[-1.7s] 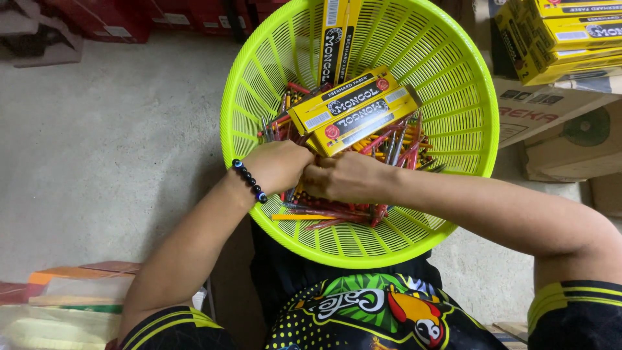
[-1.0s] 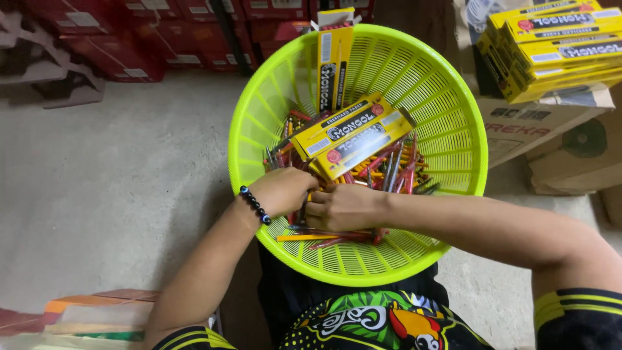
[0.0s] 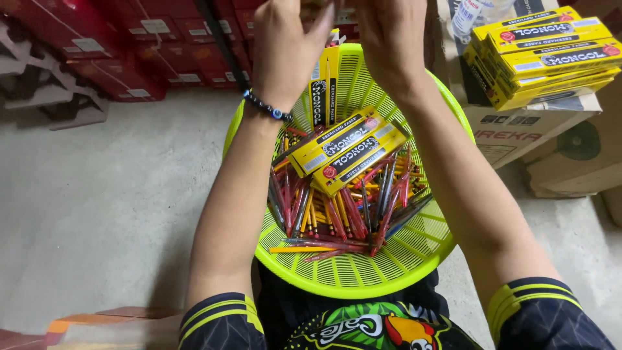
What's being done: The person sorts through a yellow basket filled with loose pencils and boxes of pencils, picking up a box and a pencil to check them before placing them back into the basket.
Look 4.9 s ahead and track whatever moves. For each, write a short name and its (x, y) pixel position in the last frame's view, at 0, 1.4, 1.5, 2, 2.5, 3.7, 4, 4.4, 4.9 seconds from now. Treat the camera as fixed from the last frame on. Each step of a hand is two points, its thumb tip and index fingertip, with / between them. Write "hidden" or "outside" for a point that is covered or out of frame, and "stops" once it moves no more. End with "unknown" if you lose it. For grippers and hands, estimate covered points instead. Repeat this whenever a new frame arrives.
open yellow Mongol pencil box: (325, 86) (329, 90) (331, 91) (332, 91) (328, 88) (327, 86) (336, 92) stops
yellow pencil: hidden (355, 28) (353, 31) (331, 52) hidden hidden hidden hidden hidden
left hand: outside (316, 42)/(320, 36) (317, 44)/(322, 36) (322, 49)/(322, 41) (316, 46)/(317, 36) (321, 48)/(323, 25) (339, 95)/(333, 76) (320, 225)/(319, 223) (321, 218)/(321, 217)
right hand: outside (351, 32)/(357, 23) (349, 35)/(354, 25) (339, 39)/(353, 5) (330, 45)/(328, 25) (337, 57)/(329, 38) (354, 83)/(352, 74) (360, 214)/(344, 216) (352, 207)/(343, 199)

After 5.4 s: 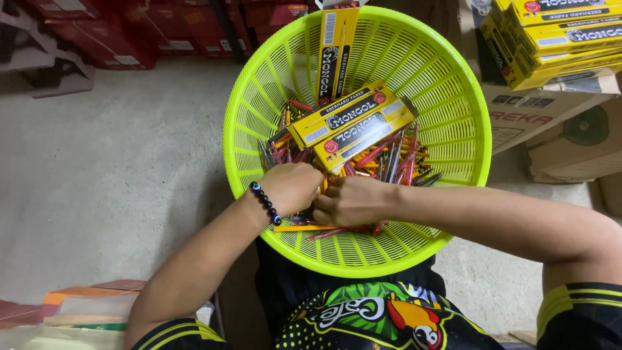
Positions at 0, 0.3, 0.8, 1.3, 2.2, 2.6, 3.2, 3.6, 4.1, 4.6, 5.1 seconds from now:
open yellow Mongol pencil box: (335, 54) (335, 54) (335, 54) (336, 61) (337, 70) (336, 74) (339, 72) (340, 72) (335, 70) (341, 64) (341, 62)
yellow pencil: (325, 185) (333, 146) (357, 37) (362, 21) outside outside (357, 3) hidden hidden hidden hidden
left hand: (311, 188)/(310, 186) (314, 173)/(317, 169) (270, 68)/(280, 56) unknown
right hand: (332, 215)/(326, 205) (334, 200)/(333, 189) (436, 15)/outside outside (345, 22)/(351, 9) (339, 38)/(343, 25) (349, 24)/outside (353, 24)/outside (346, 36)/(340, 20) (349, 46)/(342, 26) (347, 52)/(341, 17)

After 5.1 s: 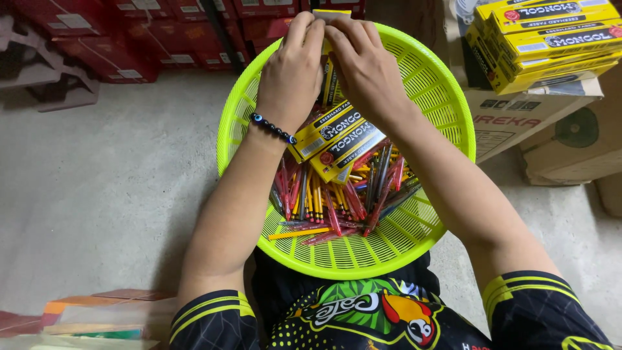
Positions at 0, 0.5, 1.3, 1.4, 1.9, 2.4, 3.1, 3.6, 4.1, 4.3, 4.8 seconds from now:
yellow pencil: hidden hidden hidden hidden hidden (334, 5) outside outside outside outside outside
left hand: (313, 56)/(318, 23) (317, 59)/(317, 19) (302, 201)/(300, 200) (304, 199)/(302, 199) (308, 172)/(313, 169) (322, 24)/(324, 10) outside (315, 6)/outside (311, 8)/outside (317, 18)/(310, 0) (313, 18)/outside
right hand: (335, 58)/(327, 26) (330, 57)/(324, 24) (326, 203)/(318, 201) (327, 205)/(317, 202) (319, 207)/(312, 200) outside (339, 34)/(337, 16) (335, 50)/(333, 31) (328, 58)/(326, 40) (328, 57)/(326, 39) (325, 53)/(327, 0)

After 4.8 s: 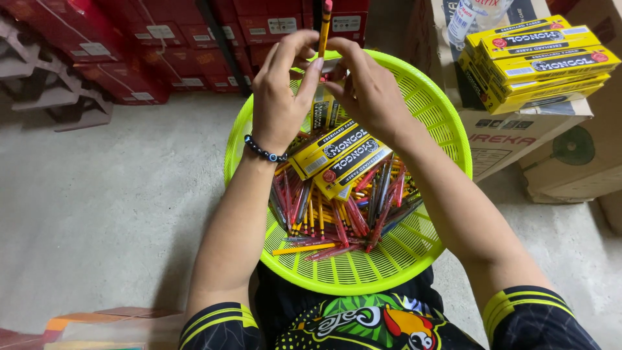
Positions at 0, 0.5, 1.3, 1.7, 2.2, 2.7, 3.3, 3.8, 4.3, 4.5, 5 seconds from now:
open yellow Mongol pencil box: (325, 100) (324, 100) (322, 99) (328, 104) (328, 104) (323, 92) (327, 110) (344, 148) (353, 139) (337, 114) (319, 91)
yellow pencil: (325, 31) (315, 52) hidden hidden hidden hidden hidden hidden hidden hidden hidden
left hand: (318, 61)/(312, 35) (311, 65)/(312, 15) (310, 67)/(304, 55) (320, 77)/(314, 74) (310, 83)/(317, 70) (306, 69)/(299, 51) (348, 165)/(344, 161) (358, 207)/(344, 194) (361, 179)/(358, 154) (355, 151)/(348, 139) (340, 116)/(336, 114)
right hand: (329, 89)/(331, 45) (327, 86)/(328, 36) (329, 87)/(330, 37) (340, 78)/(343, 59) (342, 76)/(340, 61) (338, 72)/(344, 43) (342, 76)/(350, 61) (336, 105)/(336, 95) (347, 134)/(340, 125) (349, 130)/(343, 119) (336, 114)/(337, 113)

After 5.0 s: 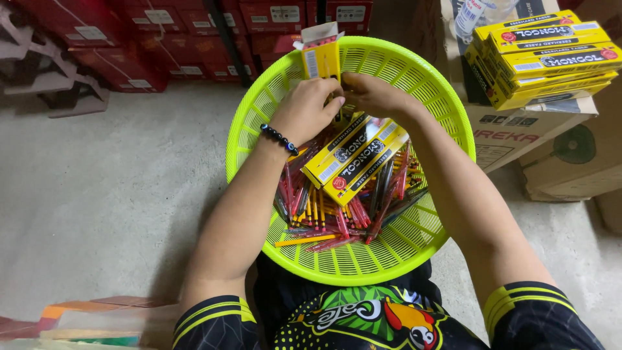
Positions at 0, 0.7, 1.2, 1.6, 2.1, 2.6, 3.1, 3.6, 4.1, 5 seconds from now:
open yellow Mongol pencil box: (323, 70) (329, 84) (329, 84) (329, 84) (329, 84) (337, 79) (353, 86) (355, 94) (350, 95) (347, 97)
yellow Mongol pencil box: (365, 162) (365, 162) (365, 162) (375, 168) (386, 173) stops
yellow pencil: hidden hidden hidden (306, 215) (358, 39) (367, 15) (388, 9) (391, 17) hidden hidden
left hand: (343, 99)/(339, 97) (360, 196)/(362, 186) (299, 212)/(300, 211) (310, 206)/(316, 204) (345, 77)/(347, 58) (322, 39)/(325, 28) (344, 58)/(347, 50) (344, 66)/(347, 57) (336, 65)/(334, 56) (333, 66)/(328, 69)
right hand: (338, 99)/(339, 97) (357, 124)/(348, 115) (341, 221)/(339, 219) (324, 236)/(319, 227) outside (376, 6)/outside (374, 19)/(384, 13) (375, 27)/(386, 22) (364, 40)/(375, 5) (355, 56)/(354, 74)

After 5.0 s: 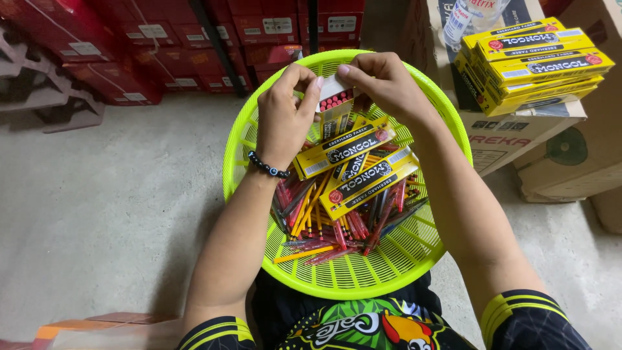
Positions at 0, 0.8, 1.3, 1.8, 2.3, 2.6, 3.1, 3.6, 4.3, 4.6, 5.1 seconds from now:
open yellow Mongol pencil box: (335, 109) (329, 108) (327, 105) (320, 101) (315, 97) (315, 97) (315, 97) (323, 103) (332, 118) stops
yellow Mongol pencil box: (345, 147) (345, 147) (345, 147) (345, 147) (360, 145) (355, 150) (365, 134) (352, 145) stops
yellow pencil: hidden hidden hidden hidden hidden hidden (293, 170) (385, 86) (400, 62) (431, 72) (417, 92)
left hand: (320, 80)/(315, 83) (313, 77)/(308, 79) (310, 73)/(305, 74) (317, 83)/(311, 71) (309, 169)/(315, 167) (320, 174)/(323, 176) (336, 124)/(335, 130) (320, 85)/(314, 68) (335, 108)/(329, 87) (336, 108)/(331, 90) (338, 110)/(332, 97)
right hand: (342, 70)/(342, 87) (344, 87)/(342, 85) (343, 82)/(341, 77) (330, 91)/(339, 55) (324, 201)/(320, 198) (310, 215)/(310, 206) (312, 173)/(308, 163) (385, 38)/(377, 67) (439, 32)/(424, 50) (416, 61)/(415, 60) (389, 80)/(399, 81)

